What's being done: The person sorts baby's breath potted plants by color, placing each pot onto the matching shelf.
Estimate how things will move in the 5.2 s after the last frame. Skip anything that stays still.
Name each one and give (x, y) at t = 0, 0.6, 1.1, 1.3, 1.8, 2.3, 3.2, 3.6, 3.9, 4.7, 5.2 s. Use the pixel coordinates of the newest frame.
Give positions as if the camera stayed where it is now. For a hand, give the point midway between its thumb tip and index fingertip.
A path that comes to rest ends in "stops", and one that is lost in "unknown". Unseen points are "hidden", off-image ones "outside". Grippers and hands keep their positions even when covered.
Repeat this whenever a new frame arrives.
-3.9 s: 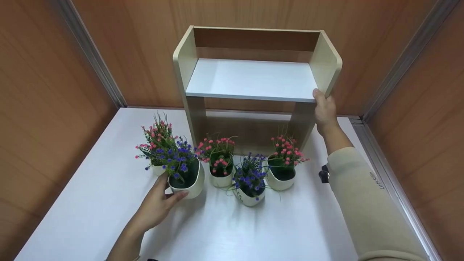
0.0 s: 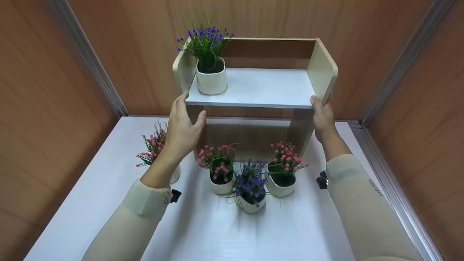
pink flower plant in white pot: (220, 169) (220, 169) (220, 169) (220, 169) (220, 169) (220, 169) (216, 159) (218, 149) (218, 145) (217, 137) (217, 134)

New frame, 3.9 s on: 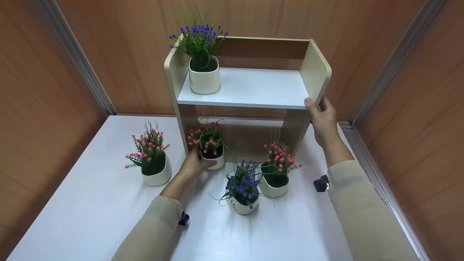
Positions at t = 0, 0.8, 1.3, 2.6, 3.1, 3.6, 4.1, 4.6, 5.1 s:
pink flower plant in white pot: (210, 145) (210, 137) (210, 135) (215, 136) stops
purple flower plant in white pot: (243, 188) (243, 188) (243, 188) (243, 188) (247, 186) (248, 184) (244, 186) (242, 179) (241, 153)
left hand: (205, 152) (204, 144) (203, 141) (227, 207) (240, 199) (243, 192) (238, 194) (238, 187) (232, 164)

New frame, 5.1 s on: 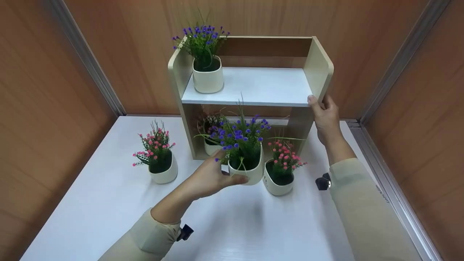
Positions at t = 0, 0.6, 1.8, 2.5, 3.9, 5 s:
purple flower plant in white pot: (244, 151) (256, 118) (264, 68) (266, 63) stops
left hand: (234, 162) (252, 133) (255, 82) (256, 76) (257, 163) (276, 178)

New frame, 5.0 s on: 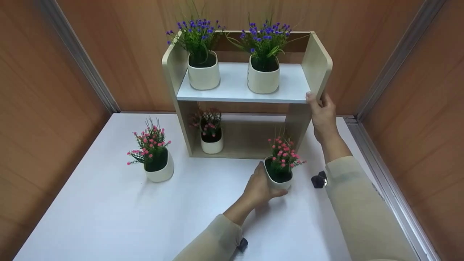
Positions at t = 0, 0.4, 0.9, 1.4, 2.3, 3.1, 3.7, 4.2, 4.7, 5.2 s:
pink flower plant in white pot: (280, 165) (281, 164) (274, 146) (273, 141) (277, 133) stops
left hand: (274, 175) (273, 171) (269, 155) (265, 148) (267, 140) (261, 139) (226, 166) (193, 175) (161, 184) (152, 173)

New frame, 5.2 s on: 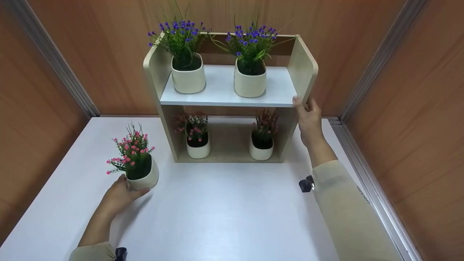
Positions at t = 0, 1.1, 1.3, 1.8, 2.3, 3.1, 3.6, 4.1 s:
pink flower plant in white pot: (137, 160) (145, 164) (150, 166) (171, 175) (194, 173) (226, 159) (231, 150) (232, 142)
left hand: (135, 181) (144, 180) (149, 180) (170, 187) (192, 185) (222, 169) (230, 160) (229, 150)

